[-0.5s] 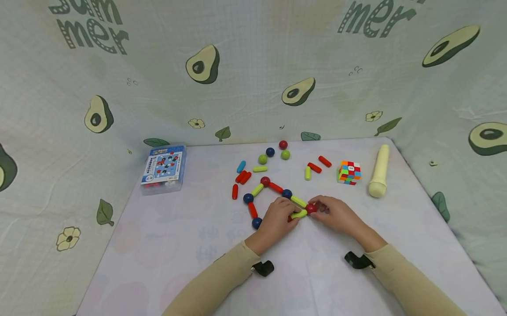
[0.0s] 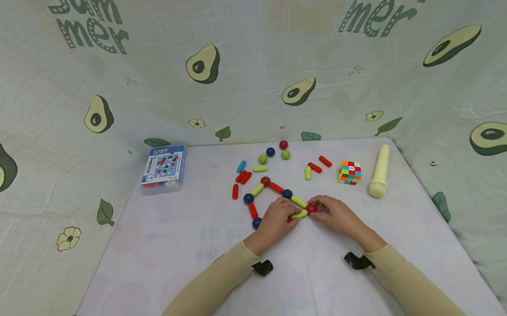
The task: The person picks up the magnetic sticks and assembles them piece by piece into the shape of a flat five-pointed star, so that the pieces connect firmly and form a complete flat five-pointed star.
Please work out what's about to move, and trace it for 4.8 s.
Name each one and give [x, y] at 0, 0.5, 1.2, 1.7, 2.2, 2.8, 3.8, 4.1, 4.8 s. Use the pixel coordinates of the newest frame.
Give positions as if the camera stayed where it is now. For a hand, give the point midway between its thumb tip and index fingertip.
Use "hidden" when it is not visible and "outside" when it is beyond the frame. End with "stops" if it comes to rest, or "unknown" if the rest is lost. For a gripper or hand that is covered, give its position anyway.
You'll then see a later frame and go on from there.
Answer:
magnetic stick and ball frame: [274, 203] [277, 201] [282, 202] [282, 202] [282, 202] [282, 203] [281, 204] [284, 204] [271, 204]
left hand: [304, 217] [300, 216] [261, 196] unknown
right hand: [312, 212] [315, 209] [318, 205] [310, 207] [315, 204] [316, 204] [312, 209] [311, 206] [297, 213]

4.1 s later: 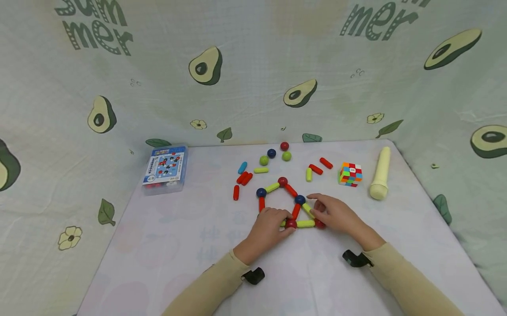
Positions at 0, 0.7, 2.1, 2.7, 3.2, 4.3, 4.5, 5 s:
magnetic stick and ball frame: [285, 205] [272, 205] stops
lime green magnetic stick: [309, 175] [309, 175] [308, 180] [307, 198] [300, 208] stops
left hand: [295, 227] [277, 214] [288, 211] stops
right hand: [312, 207] [298, 214] [308, 182] [307, 200] [303, 212] [316, 185] [319, 177] [317, 171]

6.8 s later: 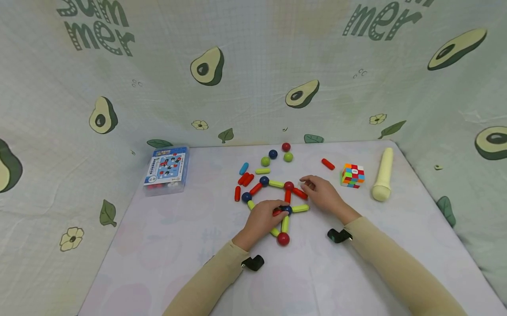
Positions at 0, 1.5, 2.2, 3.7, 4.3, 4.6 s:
lime green magnetic ball: [288, 157] [301, 174] [314, 197] [312, 200] stops
left hand: [290, 212] [290, 212] [295, 194] [302, 196] [301, 211] [301, 209]
right hand: [303, 185] [302, 177] [315, 199] stops

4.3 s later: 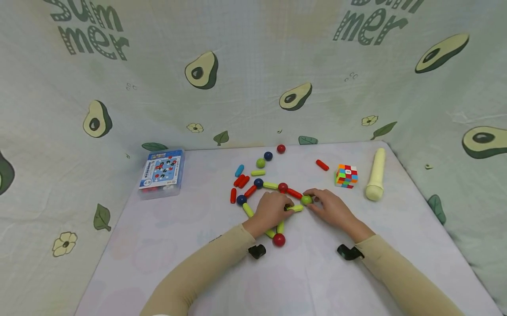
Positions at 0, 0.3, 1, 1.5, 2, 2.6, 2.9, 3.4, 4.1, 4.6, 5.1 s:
lime green magnetic stick: [295, 208] [295, 208] [294, 207] [295, 209] [298, 224] [279, 228] stops
red magnetic stick: [294, 193] [294, 193] [295, 195] [297, 197] [308, 214] [290, 221] stops
lime green magnetic ball: [306, 200] [306, 201] [306, 202] [308, 206] [312, 230] [288, 235] stops
red magnetic stick: [322, 165] [322, 165] [322, 165] [322, 165] [322, 165] [322, 165] [322, 165] [319, 164] [311, 175] [304, 192] [299, 191]
left hand: [296, 211] [296, 210] [290, 209] [286, 214] [288, 220] [288, 208] [297, 210] stops
right hand: [309, 202] [308, 203] [309, 205] [310, 208] [310, 204] [301, 210] [312, 184] [323, 165] [313, 179] [307, 197] [300, 193]

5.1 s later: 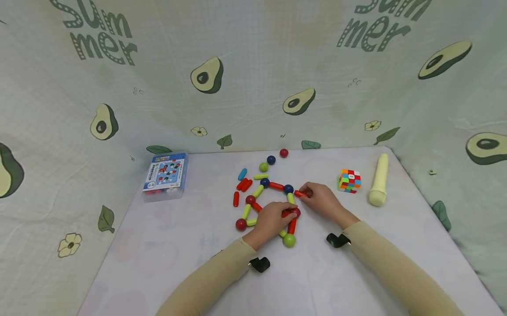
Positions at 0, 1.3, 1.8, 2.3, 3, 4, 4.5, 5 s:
lime green magnetic stick: [261, 176] [261, 176] [261, 176] [261, 176] [262, 176] [309, 186] [312, 187] [315, 200]
right hand: [303, 197] [291, 181] [273, 174] [266, 175] [269, 176] [318, 189] [316, 191] [320, 204]

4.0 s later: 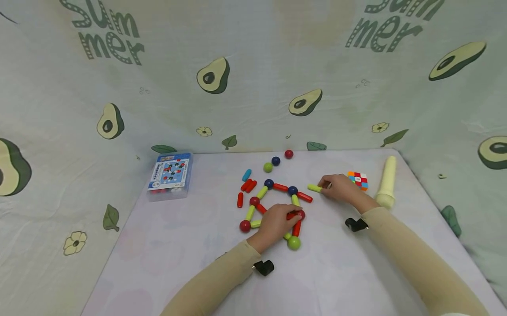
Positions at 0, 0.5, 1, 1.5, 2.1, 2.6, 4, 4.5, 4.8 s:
lime green magnetic stick: [315, 188] [318, 189] [320, 203] [313, 211] stops
red magnetic ball: [288, 154] [288, 154] [288, 154] [288, 154] [288, 154] [288, 154] [289, 155] [300, 166] [310, 178]
right hand: [324, 191] [322, 193] [326, 207] [319, 215] [311, 201] [310, 195] [291, 157] [300, 169] [311, 181]

